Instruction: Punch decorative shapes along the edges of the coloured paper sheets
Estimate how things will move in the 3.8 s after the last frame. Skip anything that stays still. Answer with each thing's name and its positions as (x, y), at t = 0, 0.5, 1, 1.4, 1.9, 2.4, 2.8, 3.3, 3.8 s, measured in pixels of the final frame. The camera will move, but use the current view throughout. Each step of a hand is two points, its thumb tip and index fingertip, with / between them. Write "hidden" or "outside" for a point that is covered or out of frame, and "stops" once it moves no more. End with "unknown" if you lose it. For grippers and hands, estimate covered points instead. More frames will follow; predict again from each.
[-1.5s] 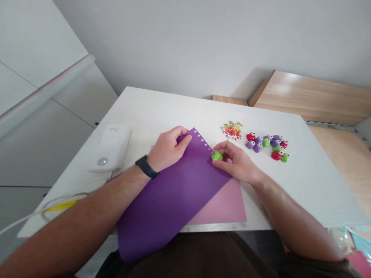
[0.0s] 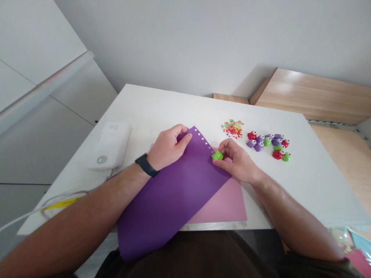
left hand: (193, 134)/(190, 136) (195, 135)/(193, 125) (224, 173)/(220, 151) (225, 169)/(219, 153) (223, 170)/(215, 154) (220, 167)/(216, 148) (212, 150)/(212, 150) (211, 145)/(212, 148) (210, 144)/(212, 147)
right hand: (213, 161)/(220, 152) (213, 160)/(227, 154) stops

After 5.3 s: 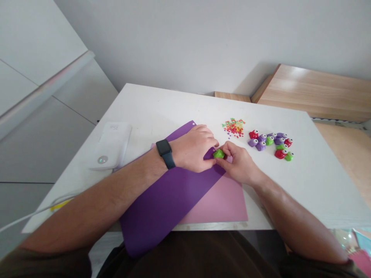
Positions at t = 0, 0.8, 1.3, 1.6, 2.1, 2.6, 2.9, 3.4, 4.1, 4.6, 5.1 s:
left hand: (217, 161)/(216, 151) (220, 169)/(214, 153) (220, 168)/(213, 154) (220, 168)/(215, 153) (214, 155)/(213, 149) (210, 143)/(209, 147) (210, 142)/(209, 146) (210, 142)/(210, 146) (212, 146)/(212, 147) (219, 168)/(215, 152) (219, 168)/(213, 155)

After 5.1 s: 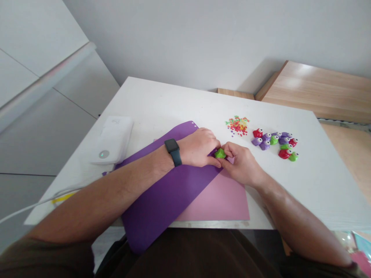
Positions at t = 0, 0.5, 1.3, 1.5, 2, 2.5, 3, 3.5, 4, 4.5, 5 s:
left hand: (222, 167)/(216, 153) (222, 165)/(217, 152) (213, 146)/(217, 146) (213, 144)/(216, 145) (212, 142)/(217, 145) (212, 142)/(217, 145) (213, 143)/(217, 146) (214, 146)/(217, 147) (216, 148)/(215, 150) (216, 148)/(215, 150) (218, 153)/(217, 151)

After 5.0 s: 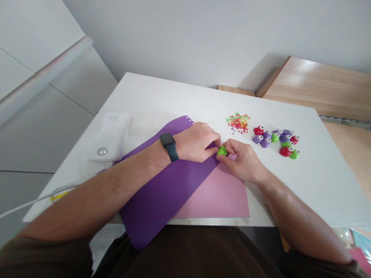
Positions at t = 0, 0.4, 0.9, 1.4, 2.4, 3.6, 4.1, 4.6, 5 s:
left hand: (218, 150)/(217, 148) (223, 167)/(216, 150) (223, 164)/(215, 152) (223, 164)/(215, 151) (213, 141)/(215, 143) (213, 141)/(216, 144) (215, 144)/(216, 145) stops

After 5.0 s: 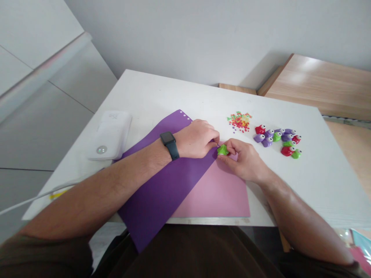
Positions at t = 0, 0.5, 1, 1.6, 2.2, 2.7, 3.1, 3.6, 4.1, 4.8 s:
green frog-shaped paper punch: (223, 150) (222, 150) (221, 150) (220, 150) (221, 149) (224, 146) (225, 145) (230, 138) (242, 132) (242, 129)
left hand: (216, 144)/(216, 146) (217, 147)/(218, 147) (224, 164)/(217, 150) (224, 163)/(216, 150) (224, 163)/(217, 148) (218, 156)/(219, 143) (214, 142)/(217, 142) stops
right hand: (222, 157)/(235, 155) (222, 156)/(235, 156) (221, 158)/(234, 156) (221, 157)/(232, 157) (223, 157)/(232, 156) (223, 153)/(234, 153) (224, 153)/(237, 153) (227, 144)/(244, 146) (245, 135)/(255, 135) (244, 132)/(253, 130)

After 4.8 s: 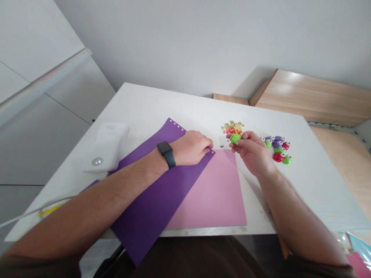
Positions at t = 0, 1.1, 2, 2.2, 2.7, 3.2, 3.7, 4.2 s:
right hand: (237, 141)/(245, 139) (232, 137)/(240, 138) (230, 139)/(237, 140) stops

